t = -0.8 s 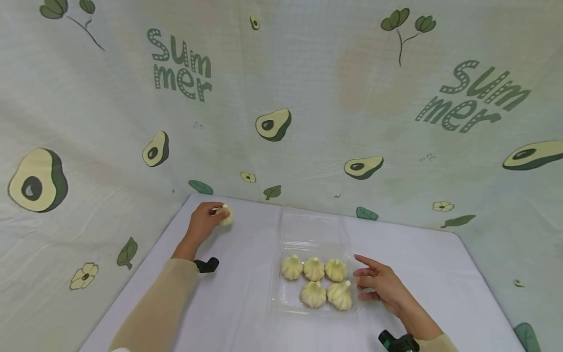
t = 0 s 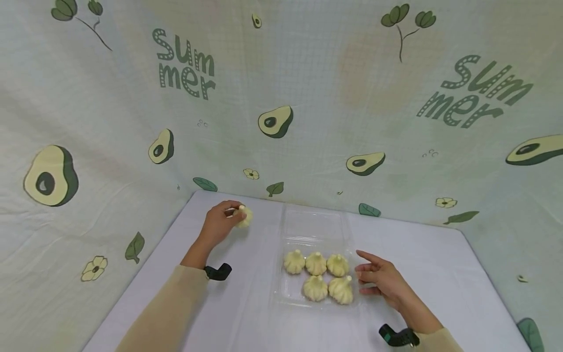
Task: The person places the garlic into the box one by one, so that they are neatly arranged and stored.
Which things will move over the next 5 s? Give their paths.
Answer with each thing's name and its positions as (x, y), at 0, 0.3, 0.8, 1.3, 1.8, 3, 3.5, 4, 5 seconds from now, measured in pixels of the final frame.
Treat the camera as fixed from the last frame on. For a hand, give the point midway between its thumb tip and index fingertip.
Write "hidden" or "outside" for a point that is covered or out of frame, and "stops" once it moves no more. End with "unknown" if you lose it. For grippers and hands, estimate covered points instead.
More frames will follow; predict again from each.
white garlic bulb: (244, 216) (250, 221) (262, 232) (279, 252) (290, 267) (293, 286) stops
left hand: (242, 213) (249, 216) (264, 228) (283, 248) (295, 264) (301, 284) (300, 283) (300, 281) (289, 256)

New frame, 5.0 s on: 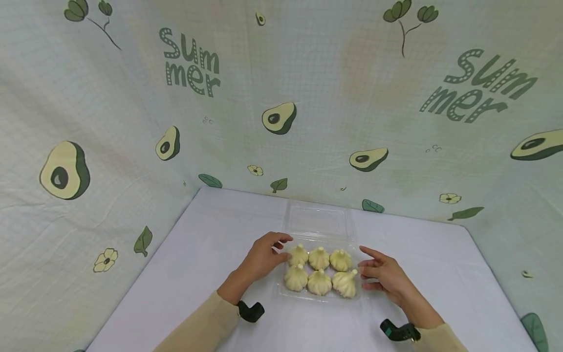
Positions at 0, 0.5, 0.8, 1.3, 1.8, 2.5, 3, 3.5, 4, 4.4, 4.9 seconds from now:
left hand: (293, 251) (285, 244) (284, 244) (284, 242) (284, 237) (286, 235) (289, 234) (288, 231) (287, 231) (285, 230) (282, 225)

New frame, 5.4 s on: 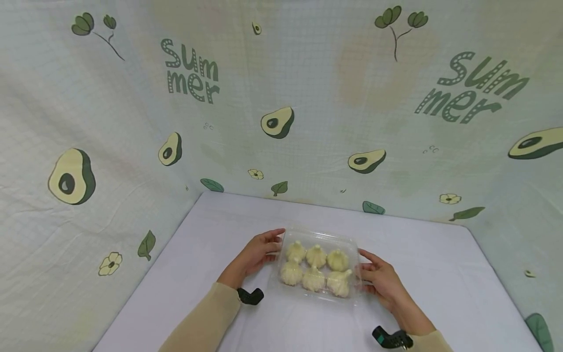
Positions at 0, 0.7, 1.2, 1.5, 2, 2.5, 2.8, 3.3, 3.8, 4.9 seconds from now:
left hand: (285, 241) (278, 266) (276, 286) (278, 288) (279, 288) (283, 285) (283, 284) stops
right hand: (361, 264) (361, 265) (362, 265) (362, 264) (367, 265) (365, 280) (364, 288) (362, 296) (359, 291) (357, 291)

